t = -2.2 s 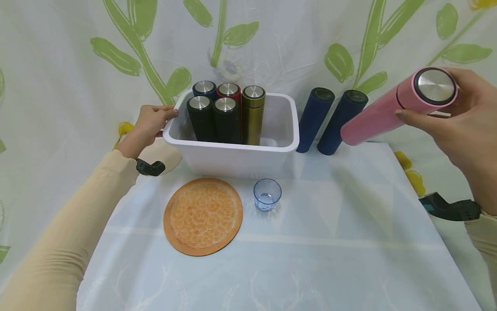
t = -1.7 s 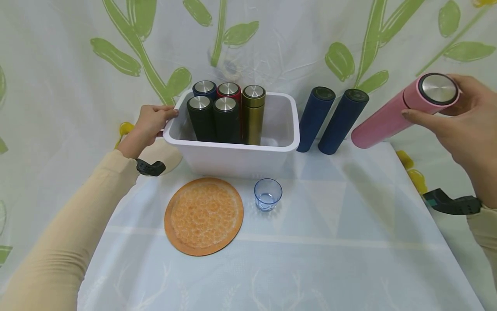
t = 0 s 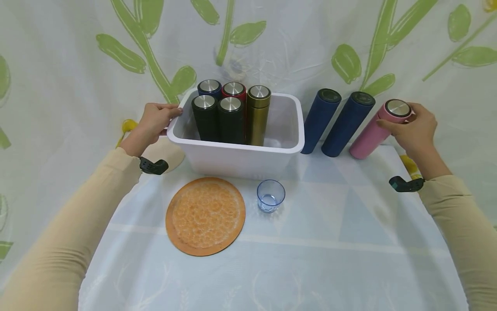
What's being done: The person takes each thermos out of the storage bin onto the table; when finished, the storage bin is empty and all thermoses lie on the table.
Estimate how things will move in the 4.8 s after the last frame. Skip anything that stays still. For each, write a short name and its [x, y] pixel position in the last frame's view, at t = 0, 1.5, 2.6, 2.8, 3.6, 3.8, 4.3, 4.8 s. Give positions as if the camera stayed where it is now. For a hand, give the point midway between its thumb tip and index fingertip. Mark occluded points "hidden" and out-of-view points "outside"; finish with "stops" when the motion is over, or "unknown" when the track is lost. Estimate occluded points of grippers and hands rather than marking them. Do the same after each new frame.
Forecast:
right hand: [389, 111] [386, 110] [385, 112] [386, 112] [423, 85] [413, 79] [383, 78] [340, 85]

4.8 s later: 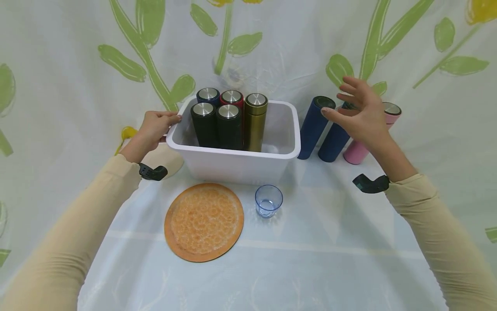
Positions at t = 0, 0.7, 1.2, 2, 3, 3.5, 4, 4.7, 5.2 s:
right hand: [333, 93] [308, 94] [299, 90] [280, 87] [265, 92] [257, 97] [252, 104] [251, 108] [254, 105]

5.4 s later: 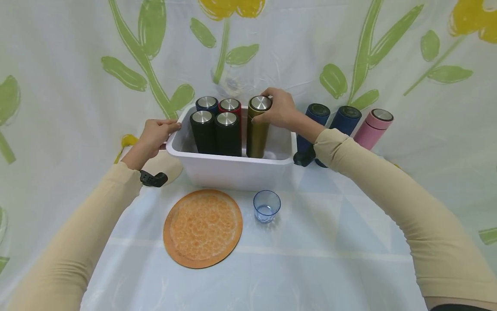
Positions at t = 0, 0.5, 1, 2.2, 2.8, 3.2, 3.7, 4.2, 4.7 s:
gold thermos: [259, 128] [268, 115] [278, 109] [299, 101] [317, 103] [335, 105] [350, 115] [365, 126] [381, 136]
right hand: [255, 109] [272, 94] [284, 88] [309, 84] [332, 89] [355, 93] [370, 103] [386, 116] [403, 125]

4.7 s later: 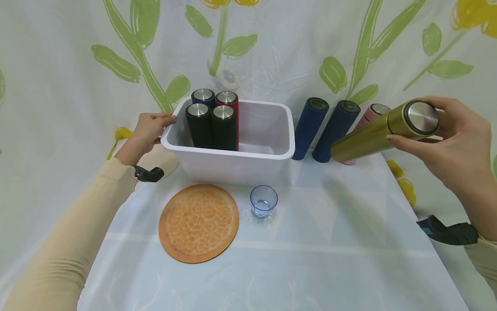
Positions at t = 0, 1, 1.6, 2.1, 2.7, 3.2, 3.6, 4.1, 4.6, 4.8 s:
gold thermos: [381, 133] [382, 142] [393, 144] [389, 142] [389, 138] [388, 135] [390, 137] [394, 139] [391, 145] [391, 145]
right hand: [404, 121] [419, 132] [422, 128] [413, 126] [407, 120] [402, 117] [403, 116] [411, 117] [430, 111] [432, 109]

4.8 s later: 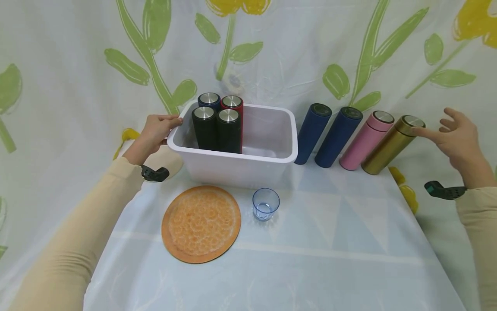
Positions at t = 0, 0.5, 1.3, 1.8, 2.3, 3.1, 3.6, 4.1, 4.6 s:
right hand: [434, 116] [430, 106] [395, 103] [380, 107] [356, 111] [328, 111] [312, 112] [295, 116] [281, 122]

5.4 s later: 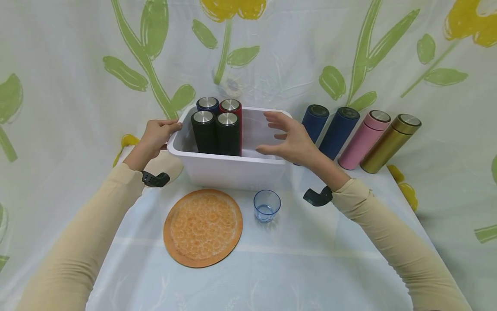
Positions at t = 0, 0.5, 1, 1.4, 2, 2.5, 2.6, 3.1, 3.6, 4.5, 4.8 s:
black thermos: [228, 135] [228, 135] [228, 135] [228, 135] [228, 136] [229, 138] [230, 139] [229, 139] [234, 140] [260, 124] [271, 112]
right hand: [259, 130] [248, 132] [240, 131] [233, 125] [228, 125] [228, 130] [226, 131] [223, 134] [228, 137] [267, 111] [280, 99]

